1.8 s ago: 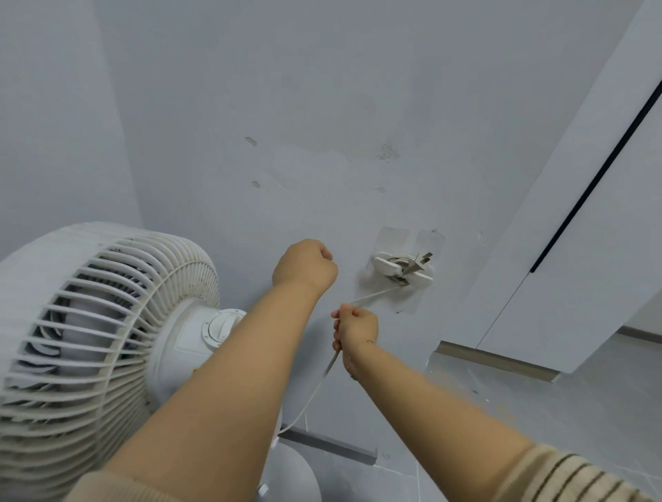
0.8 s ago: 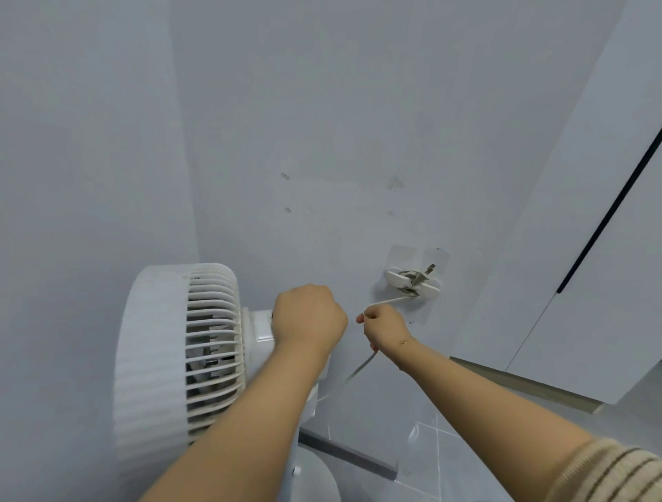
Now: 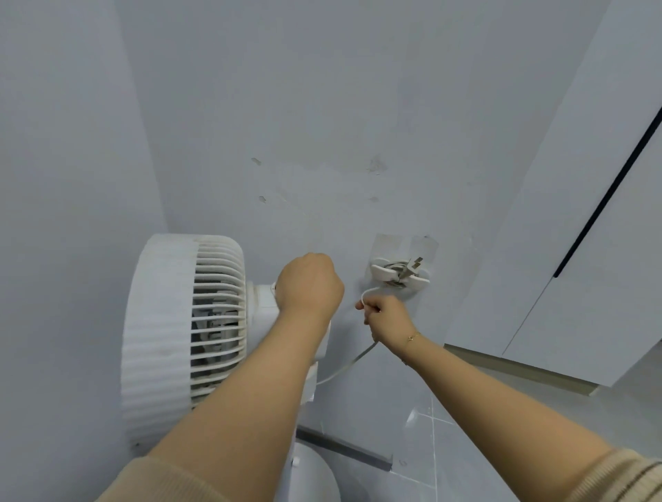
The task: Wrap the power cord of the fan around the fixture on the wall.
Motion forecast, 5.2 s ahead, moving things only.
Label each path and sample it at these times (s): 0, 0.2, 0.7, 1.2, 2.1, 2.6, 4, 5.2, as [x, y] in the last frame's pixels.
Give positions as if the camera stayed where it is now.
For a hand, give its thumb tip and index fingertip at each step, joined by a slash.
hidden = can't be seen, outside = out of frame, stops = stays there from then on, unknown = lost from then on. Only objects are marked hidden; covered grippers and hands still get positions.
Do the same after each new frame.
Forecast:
white pedestal fan: [248, 323] [239, 324] [242, 377] [301, 364] [325, 345] [370, 406] stops
white power cord with plug: [363, 300] [371, 312] [374, 309] [375, 309] [380, 276] [381, 283] [397, 288] [403, 297]
left hand: [316, 273]/[323, 282] [317, 280]/[319, 290] [301, 383]/[276, 344] [348, 337]/[309, 299] [365, 314]/[321, 289] [369, 268]/[370, 262] [378, 252]/[390, 260] [403, 261]/[413, 270]
right hand: [376, 311]/[365, 320] [380, 323]/[369, 331] [383, 321]/[370, 327] [385, 319]/[373, 328] [387, 275]/[379, 279] [384, 293]/[394, 303] [395, 317]/[389, 322] [402, 320]/[387, 324]

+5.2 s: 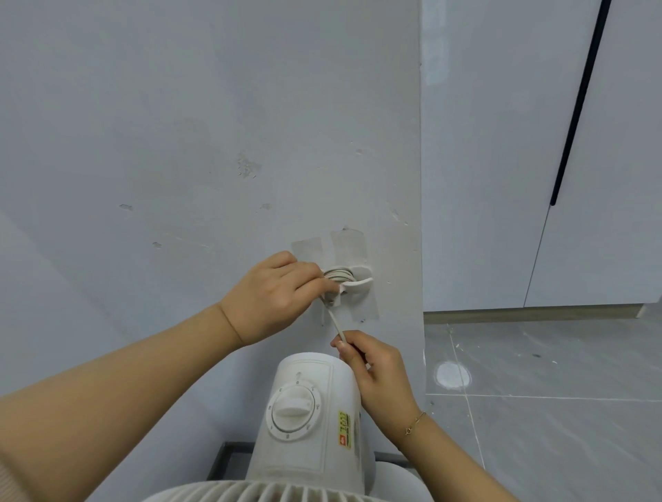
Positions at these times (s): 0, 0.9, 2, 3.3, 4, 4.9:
white power cord with plug: [333, 313] [339, 325] [344, 301] [361, 290] [341, 282] [339, 283]
left hand: [315, 271]/[333, 277] [317, 301]/[335, 316] [330, 283]/[336, 280] [341, 276]/[348, 280] [321, 274]/[313, 278] [319, 273]/[317, 277]
right hand: [341, 341]/[330, 347] [345, 342]/[332, 347] [359, 322]/[348, 327] [371, 302]/[362, 296] [358, 300]/[356, 312] [369, 298]/[361, 321]

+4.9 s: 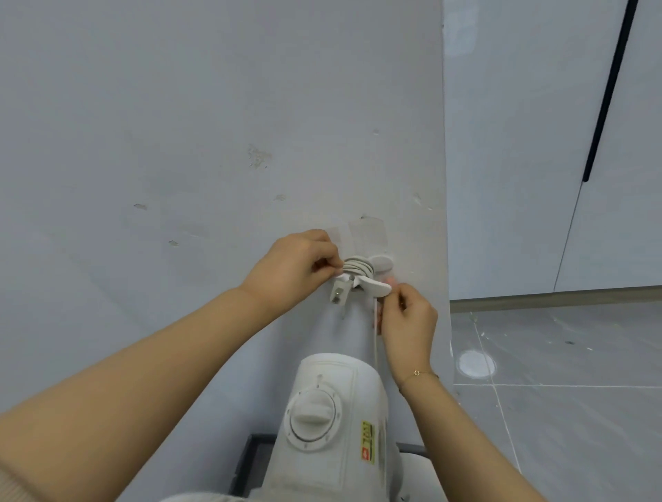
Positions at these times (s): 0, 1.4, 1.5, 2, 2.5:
left hand: [338, 264]/[336, 268] [363, 276]/[352, 256] [362, 270]/[354, 244] [366, 270]/[353, 246] [368, 270]/[350, 248]
right hand: [391, 288]/[384, 313] [376, 290]/[374, 301] [374, 289]/[372, 300] [365, 287]/[372, 307] [369, 278]/[373, 299]

